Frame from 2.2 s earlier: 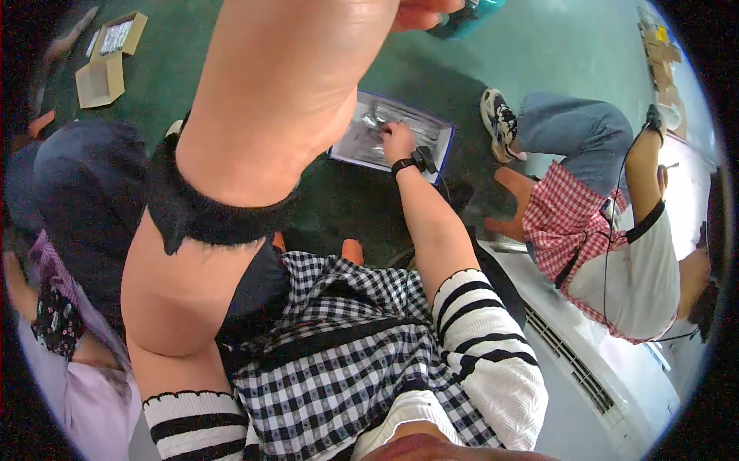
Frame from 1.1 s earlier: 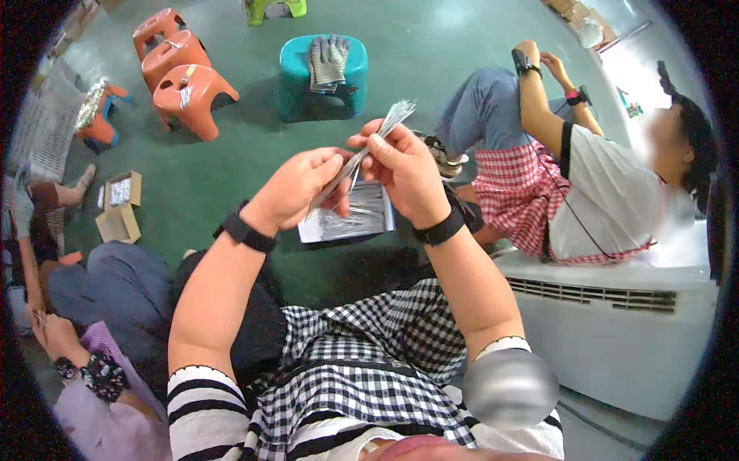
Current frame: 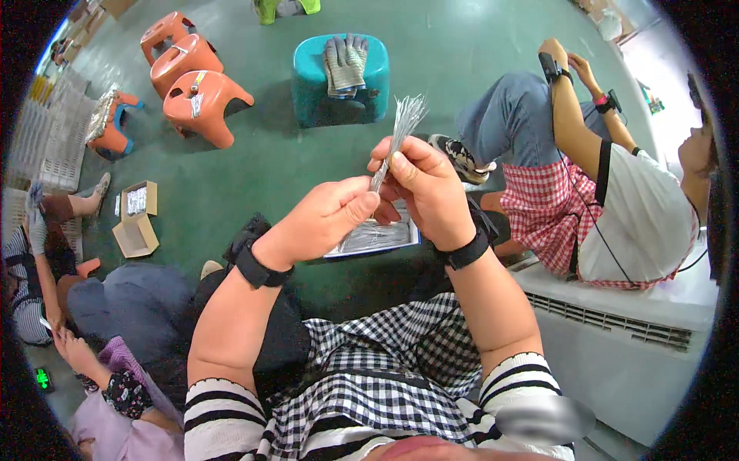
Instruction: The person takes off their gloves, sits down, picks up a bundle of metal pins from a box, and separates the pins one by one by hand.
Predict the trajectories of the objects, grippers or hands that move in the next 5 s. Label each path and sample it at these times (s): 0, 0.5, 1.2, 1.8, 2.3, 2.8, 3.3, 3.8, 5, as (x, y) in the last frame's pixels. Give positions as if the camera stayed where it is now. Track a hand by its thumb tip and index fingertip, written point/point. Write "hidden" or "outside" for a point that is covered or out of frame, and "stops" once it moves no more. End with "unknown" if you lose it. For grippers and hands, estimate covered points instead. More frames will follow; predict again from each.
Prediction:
bundle of silver metal pins: (385, 168) (363, 141) (367, 156) (364, 160) (364, 162) (359, 159) (365, 161) (361, 164) (358, 163)
left hand: (379, 197)/(392, 203) (356, 162)/(357, 156) (354, 173)/(349, 156) (356, 175)/(353, 166) (358, 180)/(355, 171) (347, 180)/(345, 173) (358, 179)/(354, 176) (359, 178)/(354, 175) (354, 165)/(365, 169)
right hand: (395, 156)/(377, 154) (377, 147)/(381, 138) (368, 158)/(361, 157) (373, 158)/(375, 165) (373, 159)/(380, 163) (375, 159)/(380, 156) (386, 152)/(381, 151) (379, 159)/(376, 153) (386, 156)/(381, 155)

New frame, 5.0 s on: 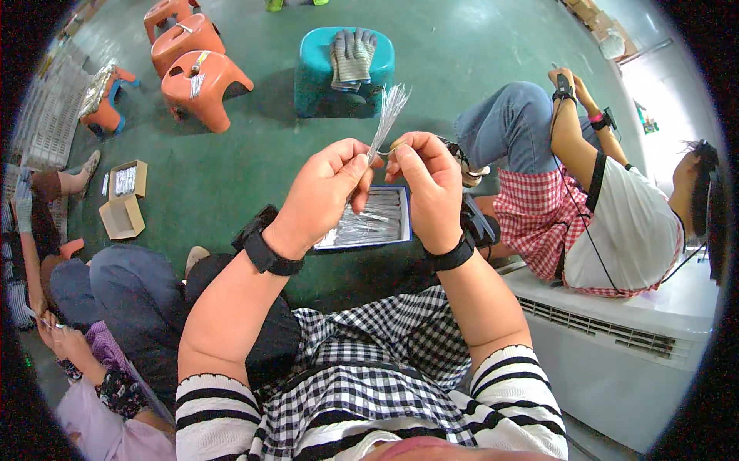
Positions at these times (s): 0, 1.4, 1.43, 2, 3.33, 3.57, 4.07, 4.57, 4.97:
bundle of silver metal pins: (372, 153) (346, 149) (346, 149) (366, 153) (344, 143) (400, 151) (389, 164) (391, 166) (389, 170)
few thin silver wire strands: (386, 152) (374, 155) (374, 155) (390, 163) hidden hidden (419, 160) (428, 158) (430, 160)
left hand: (369, 155)/(377, 160) (358, 146)/(361, 160) (358, 146)/(361, 161) (375, 153)/(380, 167) (372, 168)/(373, 174) (420, 170)/(417, 176) (406, 174)/(408, 185) (406, 183)/(405, 201) (405, 188)/(403, 201)
right hand: (401, 149)/(395, 148) (392, 154)/(388, 148) (391, 155)/(387, 151) (431, 135)/(423, 139) (390, 141)/(388, 145) (444, 139)/(442, 142) (437, 134)/(433, 140) (468, 123)/(460, 125) (473, 125)/(465, 127)

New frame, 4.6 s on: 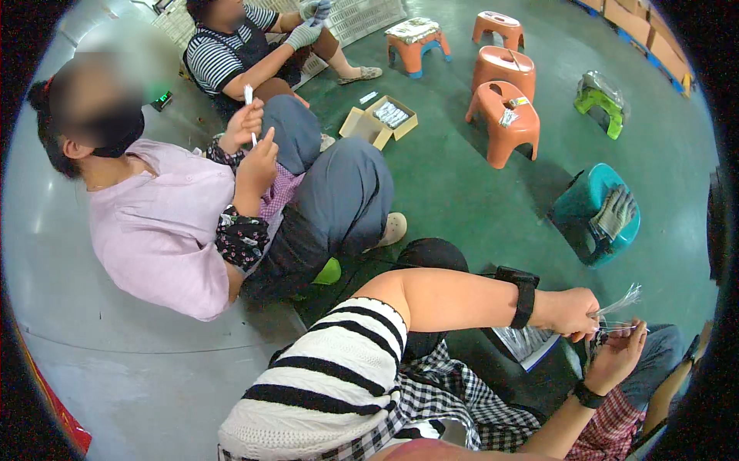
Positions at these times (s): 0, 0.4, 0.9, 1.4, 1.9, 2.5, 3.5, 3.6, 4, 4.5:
bundle of silver metal pins: (598, 312) (594, 314) (594, 315) (592, 313) (581, 311) (594, 275) (564, 340) (570, 295) (592, 292) (588, 306)
few thin silver wire strands: (612, 327) (610, 329) (611, 332) (610, 326) (602, 321) (622, 329) (618, 391) (605, 377) hidden hidden
left hand: (595, 330)/(584, 339) (591, 332)/(582, 338) (591, 332)/(582, 339) (590, 328)/(583, 336) (577, 331)/(570, 337) (605, 291)/(600, 297) (560, 362)/(554, 361) (572, 323)/(571, 322) (599, 320)/(596, 323) (596, 330)/(586, 335)
right hand: (642, 327)/(638, 324) (642, 331)/(637, 328) (641, 333)/(638, 329) (641, 327)/(639, 317) (634, 321)/(629, 313) (650, 359)/(645, 357) (644, 419)/(642, 417) (646, 393)/(643, 392) (609, 332)/(603, 332) (606, 332)/(600, 330)

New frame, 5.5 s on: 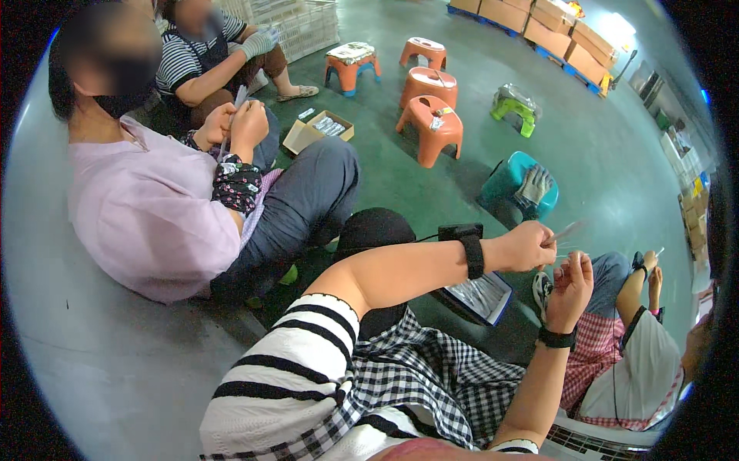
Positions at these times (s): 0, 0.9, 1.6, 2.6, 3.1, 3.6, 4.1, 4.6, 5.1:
bundle of silver metal pins: (547, 242) (545, 242) (542, 233) (543, 239) (542, 229) (538, 227) (535, 224) (536, 222) (514, 182)
few thin silver wire strands: (562, 256) hidden hidden (557, 253) (575, 250) (558, 238) (557, 243) (554, 245) (548, 222)
left hand: (555, 257)/(546, 262) (557, 251)/(550, 258) (549, 251)/(540, 257) (551, 254)/(545, 258) (544, 251)/(538, 255) (544, 242)/(538, 244) (544, 239)/(539, 242) (546, 235)/(541, 240) (539, 190)/(536, 198)
right hand: (578, 253)/(577, 255) (580, 250)/(579, 242) (554, 246)/(550, 238) (568, 247)/(562, 247) (609, 256)/(610, 251) (552, 251)/(553, 237) (562, 248)/(560, 253) (569, 246)/(569, 242) (556, 245)/(557, 244)

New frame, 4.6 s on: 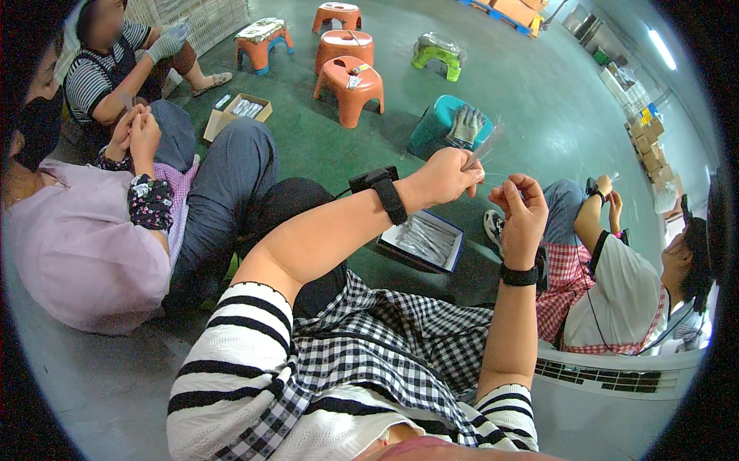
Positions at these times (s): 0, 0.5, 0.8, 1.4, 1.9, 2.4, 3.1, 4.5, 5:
bundle of silver metal pins: (469, 163) (436, 125) (453, 142) (456, 140) (459, 143) (456, 146) (463, 149) (470, 156) (439, 156)
few thin silver wire strands: (494, 183) (482, 161) (490, 166) (488, 172) (487, 180) (473, 182) (479, 176) (486, 187) (459, 185)
left hand: (483, 175)/(478, 181) (465, 129)/(464, 138) (483, 146)/(479, 152) (489, 159)/(490, 162) (488, 164)/(486, 166) (481, 165)/(478, 167) (487, 162)/(485, 165) (491, 173)/(486, 176) (461, 175)/(454, 176)
right hand: (511, 182)/(510, 178) (496, 183)/(497, 182) (498, 183)/(498, 182) (491, 191)/(492, 188) (487, 194)/(486, 202) (471, 192)/(473, 202) (470, 189)/(479, 200) (486, 200)/(470, 208) (464, 199)/(455, 212)

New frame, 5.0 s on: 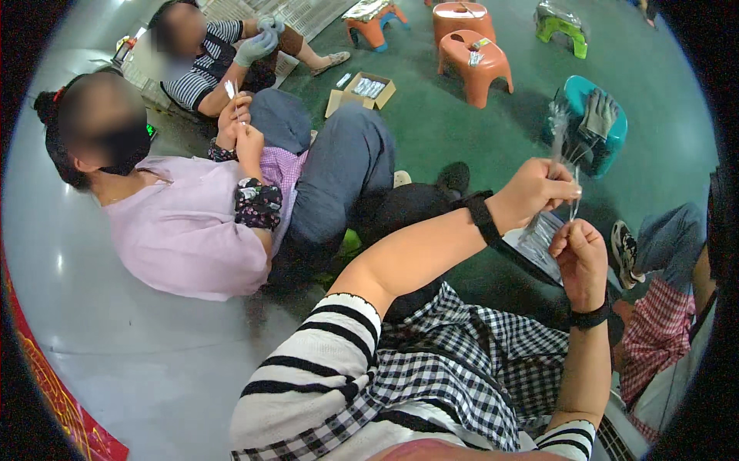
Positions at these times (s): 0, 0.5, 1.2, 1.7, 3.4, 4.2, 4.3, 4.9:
bundle of silver metal pins: (554, 164) (566, 153) (591, 162) (584, 178) (428, 134) (412, 109) (412, 108) (450, 118)
few thin silver wire strands: (574, 204) (580, 195) (607, 202) (595, 220) hidden (438, 102) (439, 102) (492, 118)
left hand: (577, 192)/(570, 192) (589, 181)/(583, 183) (616, 183)/(610, 185) (607, 200)/(601, 202) (407, 86)/(415, 85) (409, 85)/(422, 80) (409, 85)/(423, 81) (453, 93)/(466, 89)
right hand: (576, 224)/(565, 237) (569, 214)/(574, 228) (605, 229)/(592, 229) (586, 243)/(589, 254) (509, 220)/(511, 212) (462, 175)/(462, 168) (461, 175)/(463, 168) (457, 208)/(459, 205)

